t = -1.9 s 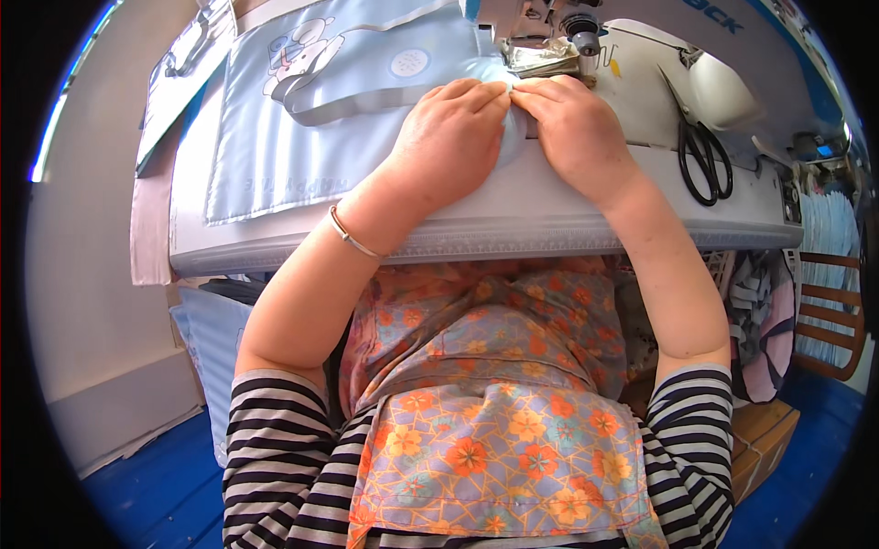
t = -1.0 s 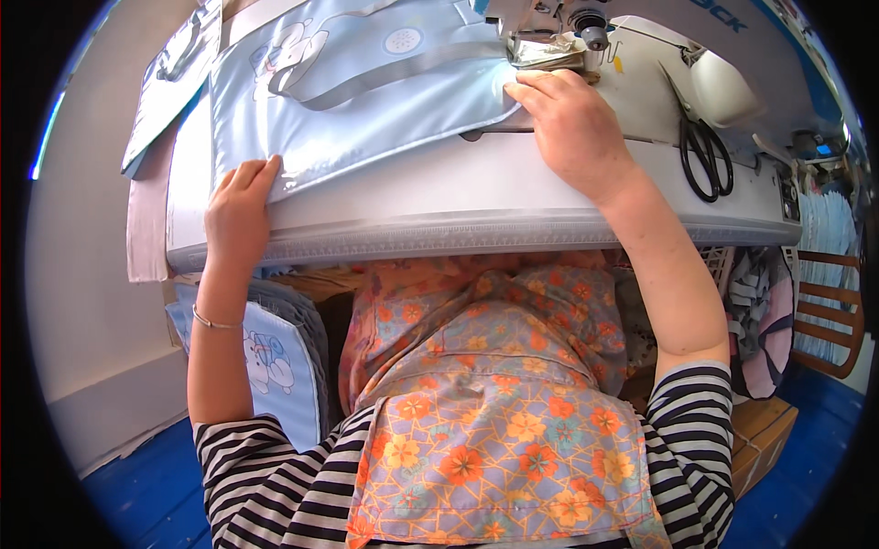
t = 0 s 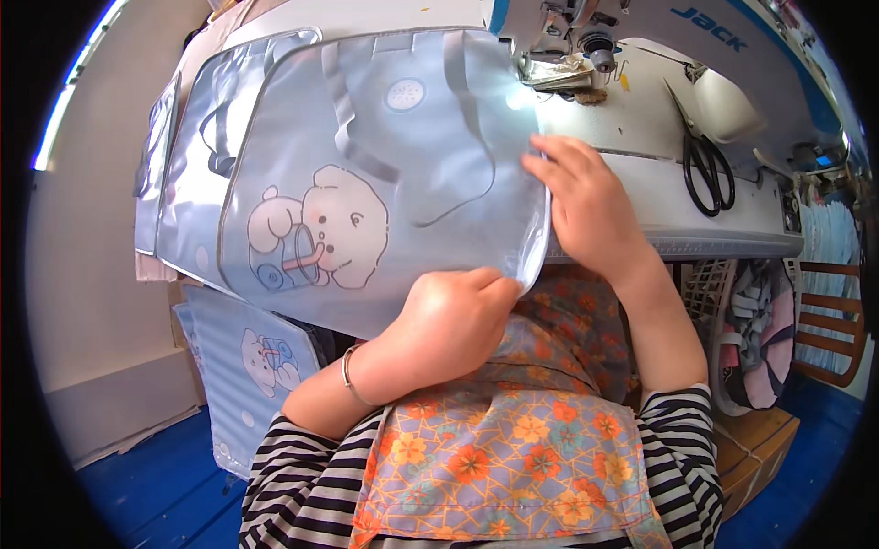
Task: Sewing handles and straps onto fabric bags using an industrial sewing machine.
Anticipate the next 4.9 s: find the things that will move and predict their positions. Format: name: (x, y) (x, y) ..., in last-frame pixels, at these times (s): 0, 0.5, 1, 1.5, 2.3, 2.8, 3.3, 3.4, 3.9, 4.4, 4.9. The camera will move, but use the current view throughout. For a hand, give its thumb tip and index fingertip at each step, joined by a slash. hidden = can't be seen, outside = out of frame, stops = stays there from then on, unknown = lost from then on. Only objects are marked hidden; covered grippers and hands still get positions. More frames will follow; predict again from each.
light blue puppy-print bag panel with gray handle: (385, 172) (392, 159) (375, 144) (366, 118) (383, 43) stops
light blue puppy-print bag panel: (254, 373) (254, 373) (254, 373) (254, 373) (371, 261) (396, 245) (409, 229) (409, 224) (402, 162) (396, 101) (374, 81)
left hand: (499, 308)/(508, 296) (508, 265)/(516, 242) (505, 258)/(513, 215) (287, 337)/(296, 316) (493, 106)/(492, 101) (519, 107)/(522, 91) (507, 128)/(507, 97) (499, 158)/(500, 119) (387, 297)/(402, 227) (339, 192)/(365, 146) (348, 155)/(365, 126)
right hand: (560, 189)/(529, 160) (557, 207)/(535, 188) (548, 200)/(528, 183) (555, 143)/(538, 129) (511, 247)/(478, 211) (532, 227)/(509, 208) (550, 203)/(533, 181) (554, 207)/(537, 183) (560, 207)/(535, 180) (553, 162)/(534, 144) (528, 131)/(515, 104)

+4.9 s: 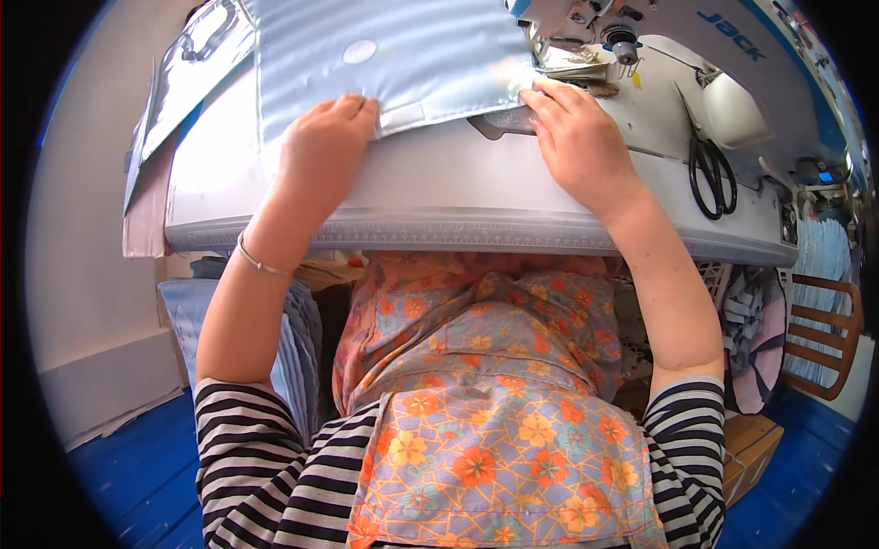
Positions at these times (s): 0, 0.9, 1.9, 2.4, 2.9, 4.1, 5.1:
light blue puppy-print bag panel: (385, 58) (404, 139) (385, 159) (385, 159) (385, 159) (376, 145) (402, 83)
gray webbing strap: hidden hidden (806, 363) (675, 381) (312, 52) (286, 47) (351, 109)
left hand: (350, 132)/(369, 104) (502, 198)/(523, 168) (660, 516)/(736, 436) (537, 323)/(574, 270) (430, 65)/(438, 36) (505, 95)/(519, 64) (368, 124)/(393, 92)
right hand: (538, 121)/(526, 93) (730, 265)/(736, 255) (829, 399)/(835, 387) (767, 285)/(772, 279) (549, 86)/(549, 90) (553, 118)/(535, 98) (567, 129)/(543, 104)

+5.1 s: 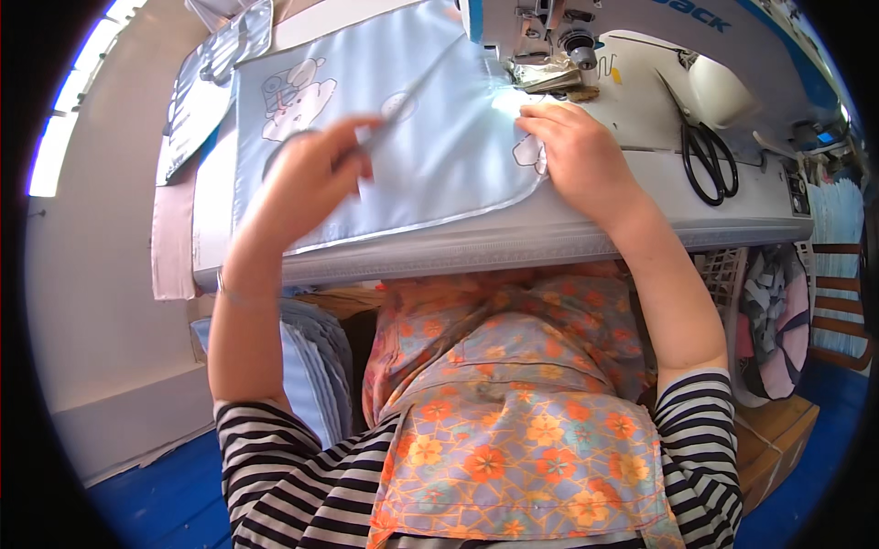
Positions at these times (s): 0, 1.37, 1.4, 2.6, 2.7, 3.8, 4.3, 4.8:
light blue puppy-print bag panel: (385, 124) (367, 147) (363, 149) (366, 109) (365, 107) (381, 200) (392, 187) (391, 163)
gray webbing strap: (343, 154) (383, 130) (381, 133) (389, 82) stops
left hand: (362, 165)/(381, 131) (464, 149)/(467, 116) (489, 151)/(493, 123) (423, 157)/(442, 120) (346, 164)/(370, 122) (475, 301)/(503, 276) (485, 304)/(497, 277) (510, 243)/(524, 220)
right hand: (552, 138)/(525, 118) (535, 117)/(544, 125) (532, 117)/(542, 125) (543, 129)/(516, 106) (543, 128)/(515, 106) (546, 164)/(522, 140) (547, 197)/(525, 190) (557, 220)/(531, 197)

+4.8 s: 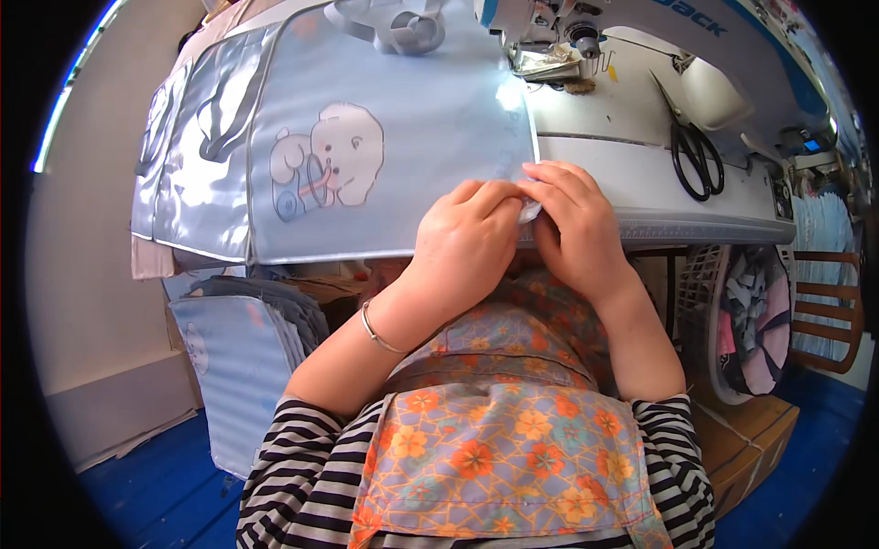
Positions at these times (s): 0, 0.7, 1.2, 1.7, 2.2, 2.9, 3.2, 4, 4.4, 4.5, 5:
light blue puppy-print bag panel: (391, 137) (380, 94) (376, 75) (380, 44) stops
light blue puppy-print bag panel: (236, 373) (236, 373) (255, 384) (369, 246) (386, 240) (405, 198) (400, 166) (385, 90) (358, 102) (352, 126) (399, 160)
left hand: (503, 226)/(518, 204) (338, 300)/(346, 274) (241, 307)/(239, 304) (496, 93)/(491, 87) (498, 101)/(510, 87) (472, 266)/(476, 201) (397, 301)/(410, 235) (343, 148)/(366, 116) (371, 173)/(380, 158) (400, 215)/(409, 193) (481, 179)/(493, 133)
right hand: (549, 206)/(526, 182) (554, 128)/(537, 117) (537, 118)/(518, 103) (503, 239)/(471, 212) (520, 214)/(488, 199) (547, 207)/(530, 183) (552, 203)/(530, 179) (529, 136)/(514, 116) (515, 123)/(506, 97) (517, 122)/(507, 96) (548, 151)/(532, 129)

